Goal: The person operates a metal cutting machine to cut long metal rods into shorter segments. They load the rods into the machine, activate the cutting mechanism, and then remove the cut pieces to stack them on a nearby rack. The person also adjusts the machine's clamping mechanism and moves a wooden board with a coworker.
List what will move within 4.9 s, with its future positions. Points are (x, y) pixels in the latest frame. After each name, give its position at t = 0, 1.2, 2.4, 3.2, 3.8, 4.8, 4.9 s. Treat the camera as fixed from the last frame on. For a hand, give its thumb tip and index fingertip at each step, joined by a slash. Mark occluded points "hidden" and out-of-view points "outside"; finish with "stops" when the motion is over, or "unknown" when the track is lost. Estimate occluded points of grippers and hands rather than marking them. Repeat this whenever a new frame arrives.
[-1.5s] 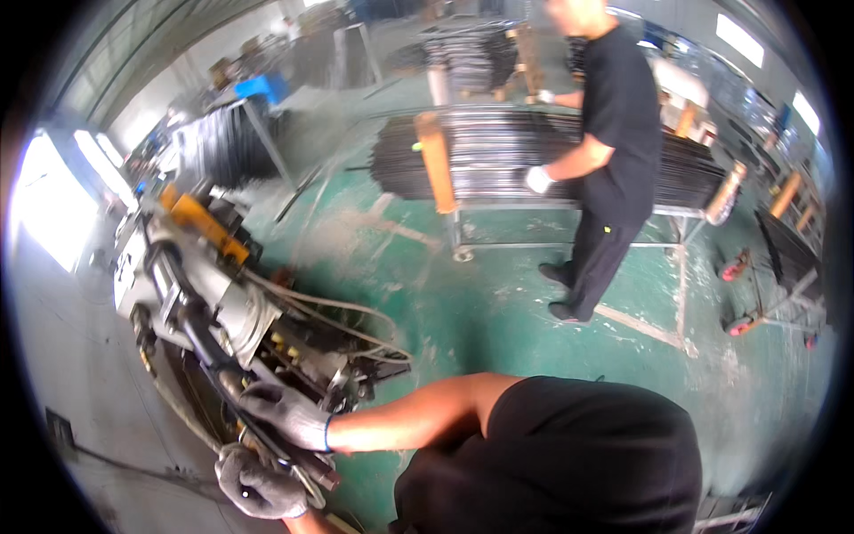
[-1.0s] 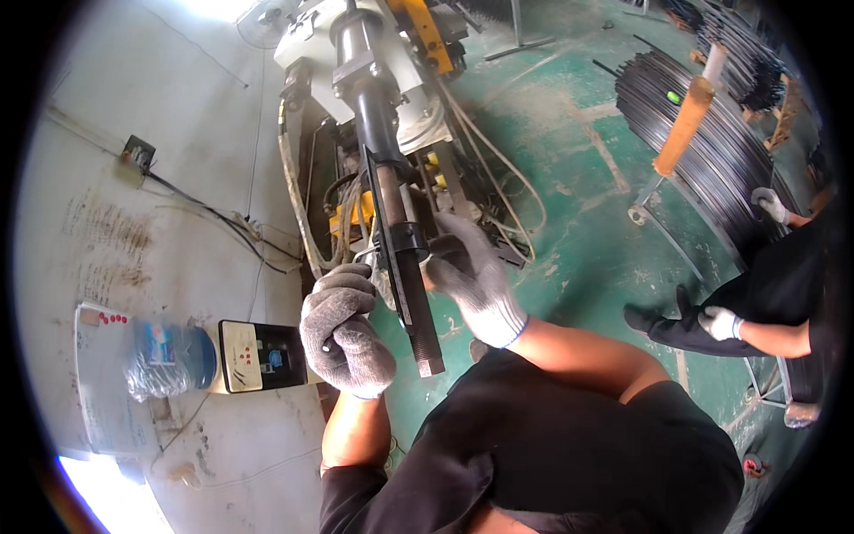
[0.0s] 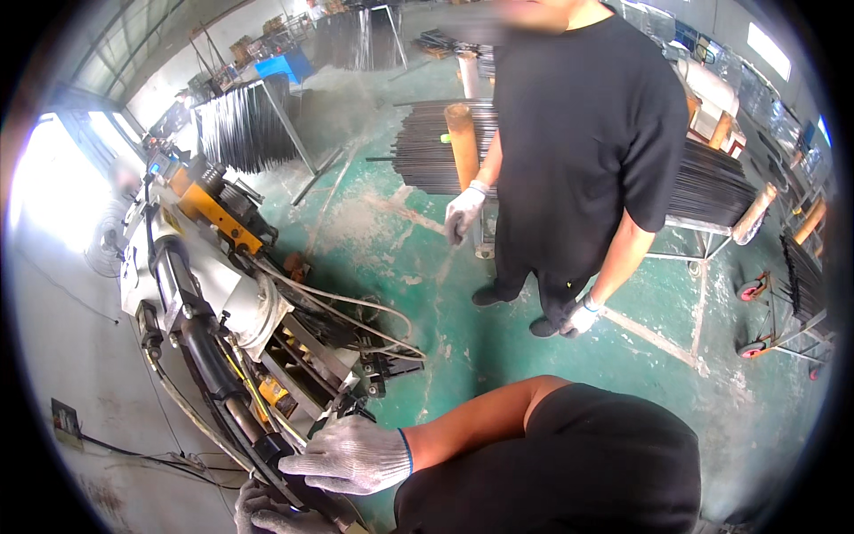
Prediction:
left hand: (248, 509)/(263, 506) (272, 519)/(259, 501) (279, 521)/(266, 505) (320, 497)/(301, 495) (318, 491)/(305, 495) (267, 516)/(263, 524) (275, 512)/(274, 527)
right hand: (317, 478)/(285, 463) (340, 489)/(312, 473) (340, 491)/(315, 476) outside outside (383, 414)/(356, 404) (374, 408)/(347, 401)

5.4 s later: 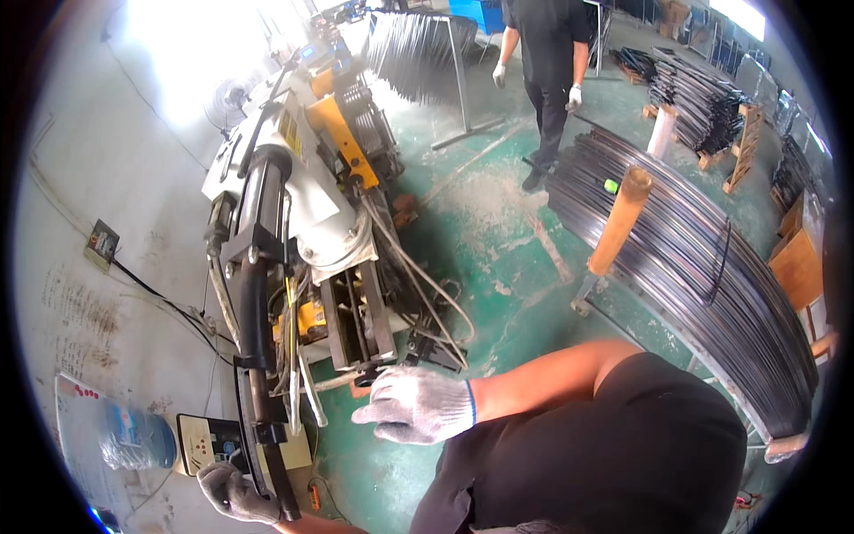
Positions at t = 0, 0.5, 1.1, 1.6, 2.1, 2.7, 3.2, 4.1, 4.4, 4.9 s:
small metal hex key: (352, 435) (425, 420) (541, 226) (666, 218) (667, 223) stops
pair of long metal rods: hidden hidden hidden hidden hidden hidden hidden (654, 184) (655, 188) (564, 192)
left hand: (239, 479)/(233, 479) (399, 409)/(390, 407) (530, 218)/(528, 206) (605, 176)/(606, 164) (545, 199)/(548, 194) (490, 155)/(493, 152) (485, 120)/(488, 121) (550, 100)/(553, 104) (556, 98)/(559, 102) (536, 101)/(536, 105)
right hand: (386, 431)/(358, 416) (495, 185)/(463, 169) (558, 227)/(550, 209) (676, 227)/(676, 225) (668, 250)/(669, 252) (630, 121)/(630, 132) (600, 150)/(590, 163) (592, 162)/(589, 169) (569, 168)/(570, 171) (456, 123)/(456, 128)

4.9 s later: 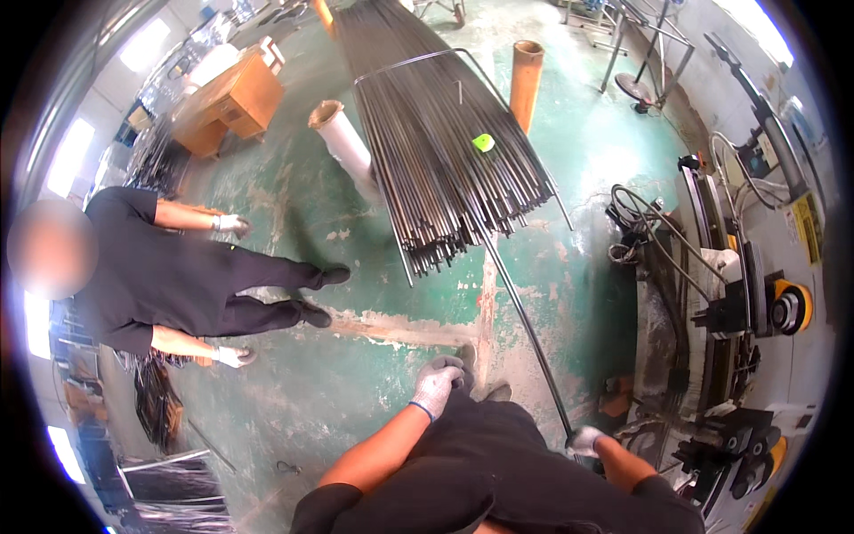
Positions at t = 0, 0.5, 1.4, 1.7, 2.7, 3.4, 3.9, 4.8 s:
pair of long metal rods: (491, 251) (492, 343) (651, 493) (711, 441) (749, 360) (763, 342) (760, 374) (761, 361)
left hand: (458, 371)/(461, 365) (482, 296)/(486, 302) (668, 336)/(666, 343) (709, 276)/(709, 284) (713, 156)/(714, 164) (732, 191)/(733, 204) (726, 186)/(727, 200) (704, 190)/(705, 205)
right hand: (564, 446)/(563, 442) outside outside (671, 525)/(674, 517) (755, 393)/(750, 391) (749, 378)/(742, 372) (745, 416)/(733, 410) (744, 412)/(732, 411)

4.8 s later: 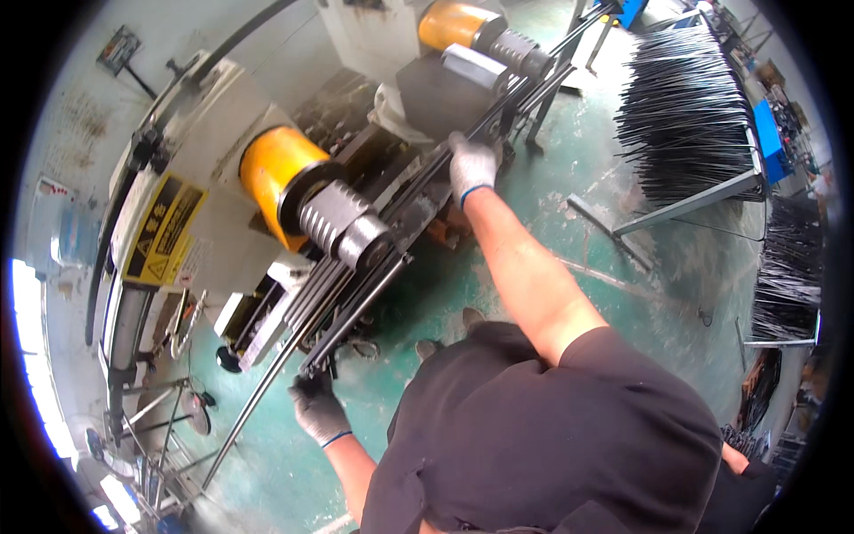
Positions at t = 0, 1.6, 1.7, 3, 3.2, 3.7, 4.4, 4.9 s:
pair of long metal rods: (414, 187) (439, 148) stops
left hand: (289, 389)/(299, 376) (458, 344)/(455, 342) (460, 347)/(456, 345) (566, 382)/(565, 381) (560, 379)/(557, 379) (555, 364)/(551, 364) (445, 418)/(431, 412) (151, 343)/(130, 332)
right hand: (451, 137)/(455, 153) (556, 228)/(562, 230) (554, 227)/(560, 228) (608, 248)/(616, 249) (615, 247)/(625, 249) (611, 245)/(617, 247) (568, 227)/(567, 232) (447, 130)/(439, 139)

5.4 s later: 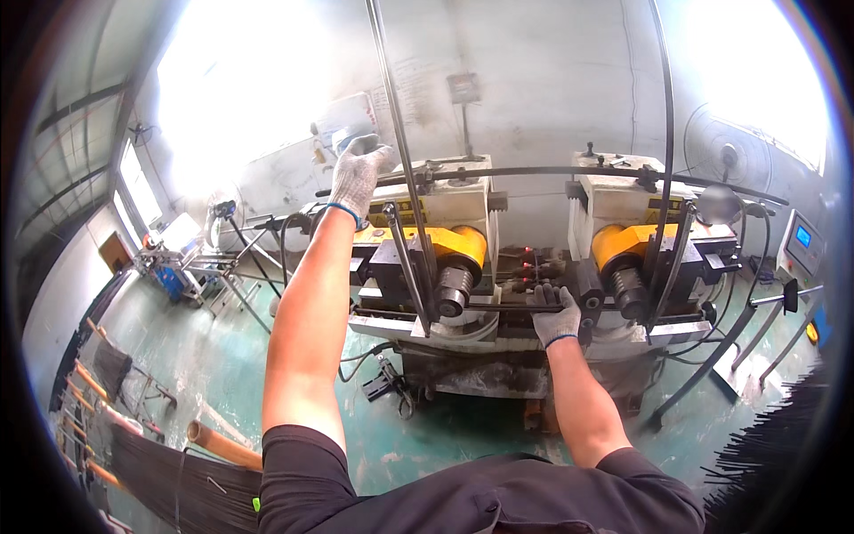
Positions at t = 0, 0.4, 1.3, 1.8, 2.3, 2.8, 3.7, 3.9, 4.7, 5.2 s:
pair of long metal rods: (520, 307) (514, 308) (514, 310) (529, 313) (513, 330) (445, 393) outside outside outside hidden
left hand: (388, 149)/(381, 140) (395, 134)/(394, 123) (405, 133)/(402, 124) (397, 138)/(400, 129) (385, 160)/(390, 152) (336, 239)/(336, 234) outside outside outside outside
right hand: (564, 288)/(560, 288) (570, 289)/(564, 291) (565, 298)/(559, 295) (559, 302)/(556, 297) (566, 315)/(558, 316) (589, 352)/(574, 351) (580, 431)/(577, 447) (547, 513)/(558, 512) outside outside

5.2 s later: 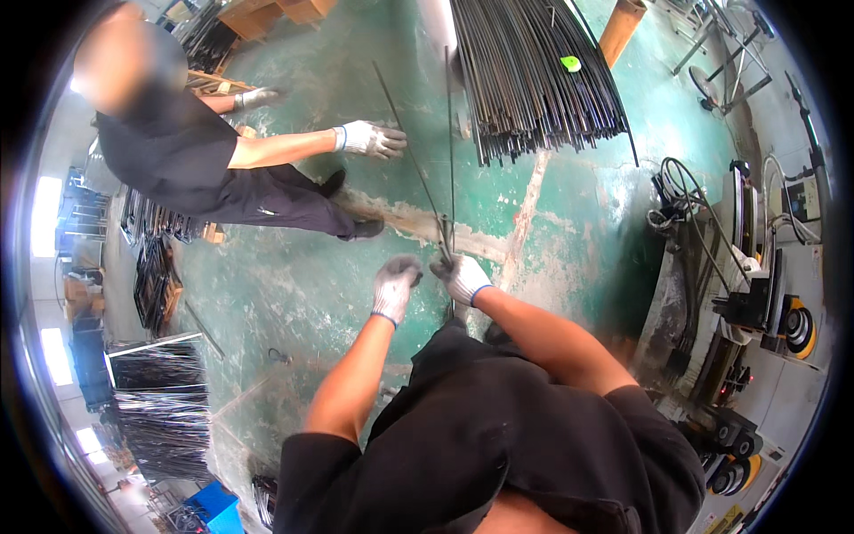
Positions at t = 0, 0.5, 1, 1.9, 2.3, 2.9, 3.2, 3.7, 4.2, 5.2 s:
pair of long metal rods: (446, 234) (429, 258) (398, 181) outside stops
pair of U-shaped bent metal rods: (617, 100) (617, 100) (617, 100) outside outside outside outside (129, 36) (85, 114) (74, 142)
left hand: (411, 269)/(413, 259) (379, 298)/(378, 287) (374, 250)/(374, 244) (398, 191)/(396, 188) (402, 185)/(402, 180) (398, 160)/(401, 157) (332, 55)/(347, 51) (112, 67)/(140, 50) (124, 151)/(129, 153) (100, 224)/(99, 226)
right hand: (434, 269)/(441, 268) (380, 235)/(388, 233) (349, 215)/(356, 213) (464, 135)/(467, 146) (465, 78)/(471, 95) outside outside (202, 162)/(201, 149) (108, 110)/(113, 103) (81, 160)/(80, 161)

